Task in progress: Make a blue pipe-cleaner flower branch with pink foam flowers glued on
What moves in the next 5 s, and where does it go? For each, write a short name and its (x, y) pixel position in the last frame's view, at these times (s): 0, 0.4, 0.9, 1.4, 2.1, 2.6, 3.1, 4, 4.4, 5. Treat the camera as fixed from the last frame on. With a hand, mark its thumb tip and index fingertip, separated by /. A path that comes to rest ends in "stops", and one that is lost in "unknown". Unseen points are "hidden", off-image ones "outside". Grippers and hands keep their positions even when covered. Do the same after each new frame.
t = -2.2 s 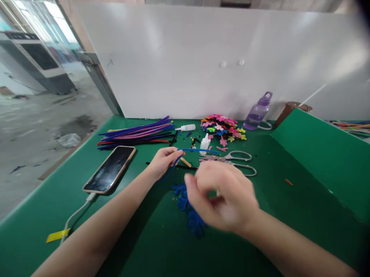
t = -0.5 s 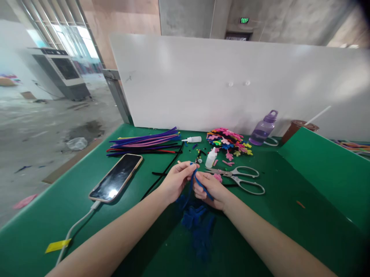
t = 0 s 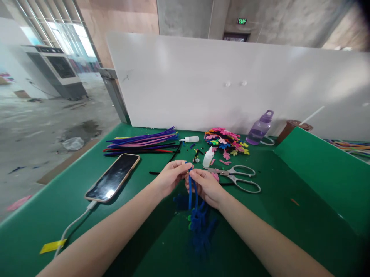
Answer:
blue pipe cleaner: (191, 175) (193, 177) (188, 176) (183, 177) (182, 189) (184, 187) (190, 160) (192, 157) stops
left hand: (192, 164)/(192, 169) (195, 163)/(188, 172) (190, 164)/(184, 173) (186, 164)/(183, 172) (186, 174)/(181, 184) (189, 174)/(186, 180) (186, 151)/(188, 156) (192, 163)/(190, 166) (191, 162)/(190, 165) (187, 158)/(188, 159)
right hand: (191, 172)/(189, 179) (191, 172)/(190, 182) (186, 170)/(193, 178) (185, 171)/(186, 180) (183, 184)/(185, 197) (186, 188)/(186, 193) (192, 155)/(188, 160) (195, 155)/(189, 155) (196, 156)/(192, 158) (192, 160)/(192, 167)

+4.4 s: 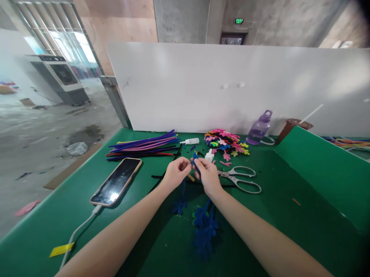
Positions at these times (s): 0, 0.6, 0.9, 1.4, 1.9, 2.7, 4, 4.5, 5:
left hand: (191, 165)/(190, 168) (187, 161)/(189, 163) (188, 162)/(189, 162) (189, 161)/(188, 162) (187, 159)/(187, 161) (190, 163)/(193, 160) stops
right hand: (196, 159)/(192, 162) (192, 163)/(193, 170) (194, 162)/(194, 168) (193, 163)/(193, 169) (192, 164)/(190, 168) (193, 163)/(194, 169) (192, 165)/(193, 174) (194, 164)/(193, 169) (192, 165)/(193, 173)

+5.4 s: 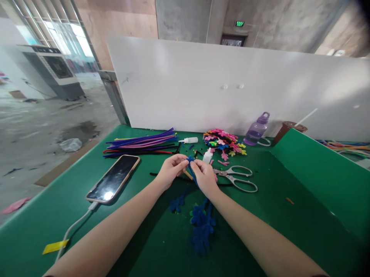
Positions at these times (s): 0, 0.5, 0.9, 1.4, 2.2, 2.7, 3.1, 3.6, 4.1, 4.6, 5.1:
left hand: (189, 161)/(189, 160) (188, 160)/(188, 160) (188, 160)/(187, 161) (189, 161)/(188, 164) (185, 157)/(187, 161) (187, 159)/(187, 163) (187, 158)/(189, 161) (186, 158)/(182, 165) (185, 159)/(185, 164) (191, 164)/(188, 161) (188, 160)/(187, 164)
right hand: (192, 162)/(192, 171) (192, 163)/(191, 170) (192, 163)/(191, 168) (192, 163)/(190, 169) (191, 165)/(192, 172) (188, 166)/(190, 173) (192, 162)/(190, 168) (187, 165)/(184, 167) (187, 163)/(187, 170) stops

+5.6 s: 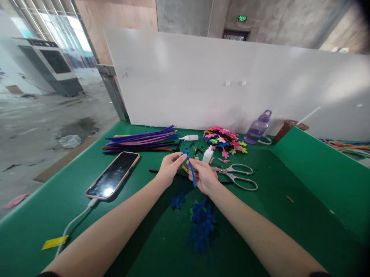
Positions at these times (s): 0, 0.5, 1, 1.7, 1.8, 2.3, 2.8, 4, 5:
right hand: (190, 159)/(189, 165) (192, 160)/(191, 166) (190, 164)/(190, 168) (192, 162)/(189, 161) (193, 161)/(191, 160) (197, 158)/(194, 159) (196, 159)/(193, 160) (196, 159)/(196, 162) (192, 163)/(190, 164)

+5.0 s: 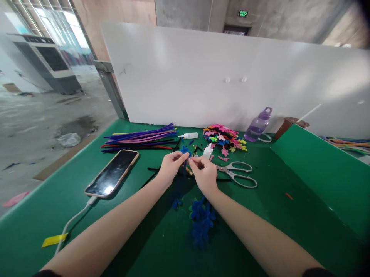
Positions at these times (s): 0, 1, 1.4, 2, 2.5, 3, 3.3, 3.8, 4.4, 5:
left hand: (189, 154)/(187, 161) (189, 154)/(189, 160) (191, 156)/(191, 158) (191, 157)/(192, 158) (192, 156)/(191, 157) (189, 152)/(189, 156) (188, 153)/(189, 157) (188, 151)/(192, 154) (190, 159)/(193, 158) (186, 154)/(185, 156)

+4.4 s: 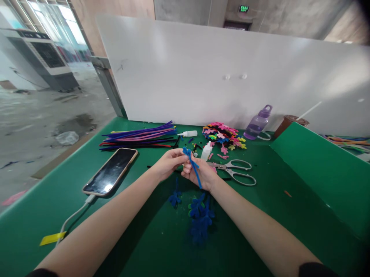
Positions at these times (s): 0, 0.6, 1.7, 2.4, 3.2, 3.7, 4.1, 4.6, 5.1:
blue pipe cleaner: (188, 155) (186, 150) (187, 151) (186, 152) (185, 157) (181, 153) (185, 150) stops
left hand: (190, 157)/(192, 156) (186, 152)/(184, 154) (189, 153)/(187, 156) (189, 153)/(187, 157) (182, 160)/(189, 148) (187, 154)/(181, 154) (186, 148)/(185, 150) (190, 154)/(186, 157) (189, 151)/(186, 158)
right hand: (190, 156)/(188, 164) (189, 156)/(189, 161) (187, 156)/(187, 160) (189, 155)/(189, 159) (188, 160)/(187, 162) (187, 157)/(186, 161) (188, 156)/(188, 158) (187, 157)/(187, 160) (191, 152)/(187, 157)

